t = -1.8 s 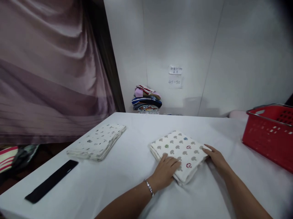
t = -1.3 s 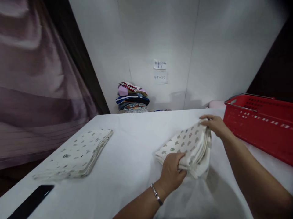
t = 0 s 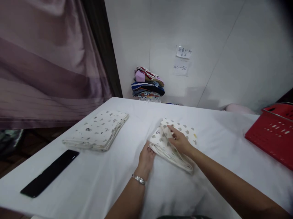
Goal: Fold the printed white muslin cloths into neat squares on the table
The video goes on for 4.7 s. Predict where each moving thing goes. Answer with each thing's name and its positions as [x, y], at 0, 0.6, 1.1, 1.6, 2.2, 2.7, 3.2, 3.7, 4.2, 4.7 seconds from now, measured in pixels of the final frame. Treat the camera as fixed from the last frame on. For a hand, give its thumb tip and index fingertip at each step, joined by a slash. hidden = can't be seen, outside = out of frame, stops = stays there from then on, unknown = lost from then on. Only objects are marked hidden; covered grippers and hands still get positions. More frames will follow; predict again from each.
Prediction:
white mushroom-print muslin cloth: [174, 141] [175, 140] [175, 141] [175, 140] [175, 140] [174, 141] [174, 141] [169, 147] [169, 150] [174, 148]
left hand: [150, 141]/[153, 140] [150, 141]/[153, 140] [152, 143]/[150, 140] [152, 144]/[149, 141] [152, 143]/[150, 140] [151, 144]/[147, 139] [155, 142]/[148, 137] [150, 144]/[143, 138] [150, 144]/[143, 138] [153, 144]/[144, 134]
right hand: [170, 139]/[167, 126] [154, 146]/[154, 144] [156, 141]/[155, 143] [156, 142]/[155, 142] [159, 155]/[153, 151] [175, 173]/[168, 159] [175, 178]/[167, 165] [176, 150]/[173, 138] [171, 130]/[171, 122] [173, 124]/[169, 122]

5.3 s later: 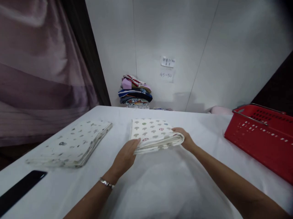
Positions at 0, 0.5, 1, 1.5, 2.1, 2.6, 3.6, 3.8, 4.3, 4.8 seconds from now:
white mushroom-print muslin cloth: [154, 133] [154, 145] [153, 144] [153, 144] [153, 144] [155, 144] [154, 144] [154, 144] [154, 145] [154, 147]
left hand: [135, 153]/[141, 142] [141, 169]/[146, 158] [143, 161]/[145, 157] [144, 160]/[146, 158] [143, 159]/[147, 151] [145, 154]/[145, 151] [144, 162]/[148, 160] [145, 161]/[148, 161] [145, 163]/[147, 161] [145, 169]/[147, 165]
right hand: [174, 138]/[173, 135] [178, 152]/[175, 144] [177, 156]/[173, 150] [176, 155]/[172, 151] [175, 154]/[172, 149] [168, 167]/[161, 166] [171, 158]/[165, 155] [167, 160]/[163, 157] [164, 159]/[160, 157] [159, 165]/[155, 160]

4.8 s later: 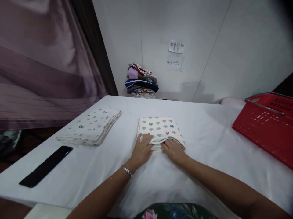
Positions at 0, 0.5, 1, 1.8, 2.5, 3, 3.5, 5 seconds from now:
left hand: [151, 149]/[153, 146] [151, 134]/[152, 134] [157, 130]/[153, 123] [173, 130]/[173, 123] [176, 129]/[175, 122] [176, 128]/[174, 121] [154, 138]/[154, 132] [149, 150]/[159, 146]
right hand: [164, 147]/[160, 143] [158, 147]/[154, 144] [156, 151]/[154, 149] [167, 150]/[163, 145] [168, 151]/[165, 148] [172, 151]/[169, 148] [166, 152]/[162, 149] [153, 160]/[148, 154]

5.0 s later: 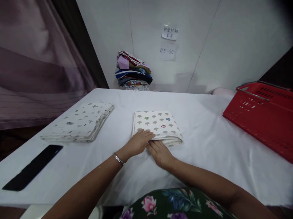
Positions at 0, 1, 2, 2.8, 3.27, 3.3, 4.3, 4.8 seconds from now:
left hand: [146, 142]/[155, 137] [139, 144]/[148, 138] [152, 143]/[154, 145] [155, 143]/[157, 144] [154, 144]/[158, 140] [154, 144]/[159, 139] [149, 134]/[150, 133] [143, 131]/[142, 126]
right hand: [151, 151]/[145, 145] [178, 149]/[170, 141] [171, 141]/[168, 142] [169, 141]/[166, 141] [170, 143]/[167, 143] [170, 143]/[166, 143] [165, 139]/[161, 132] [162, 137]/[159, 130]

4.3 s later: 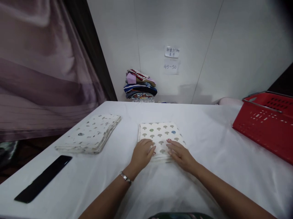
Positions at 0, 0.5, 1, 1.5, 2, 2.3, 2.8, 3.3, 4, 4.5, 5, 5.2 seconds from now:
white mushroom-print muslin cloth: [161, 140] [160, 141] [160, 141] [160, 142] [160, 142] [160, 143] [161, 141] [173, 141] [174, 143] [175, 141] stops
left hand: [154, 147]/[155, 145] [148, 143]/[147, 138] [143, 133]/[140, 138] [143, 127]/[140, 132] [142, 124]/[140, 131] [141, 126]/[140, 131] [141, 139]/[136, 138] [160, 147]/[155, 144] [149, 135]/[148, 132] [149, 133]/[150, 128] unknown
right hand: [171, 152]/[166, 145] [168, 150]/[165, 143] [174, 140]/[174, 133] [174, 140]/[173, 134] [174, 140]/[173, 134] [174, 140]/[173, 134] [175, 138]/[180, 130] [185, 133]/[184, 125] [164, 171]/[161, 157] [165, 169]/[160, 157] [164, 171]/[159, 160] [166, 170]/[160, 159]

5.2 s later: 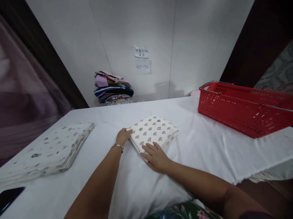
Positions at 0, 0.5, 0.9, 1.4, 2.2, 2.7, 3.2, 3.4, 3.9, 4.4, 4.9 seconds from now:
white mushroom-print muslin cloth: [152, 133] [157, 138] [157, 138] [156, 139] [159, 140] [160, 140] [164, 129] [171, 125] [155, 149] [153, 146] [152, 146]
left hand: [132, 130]/[129, 131] [143, 150]/[137, 145] [143, 151]/[137, 145] [138, 148]/[138, 146] [145, 141]/[146, 147] [146, 141]/[150, 140] [144, 137]/[146, 137] [138, 138]/[133, 132] [136, 137]/[137, 139] [138, 137]/[133, 136] [137, 138]/[131, 135]
right hand: [147, 163]/[140, 155] [173, 158]/[167, 156] [152, 153]/[149, 143] [166, 141]/[164, 135] [171, 142]/[168, 138] [156, 162]/[151, 144] [173, 128]/[174, 111] [178, 114]/[175, 98] [169, 131]/[171, 126] [168, 133]/[171, 124] [169, 134]/[172, 134]

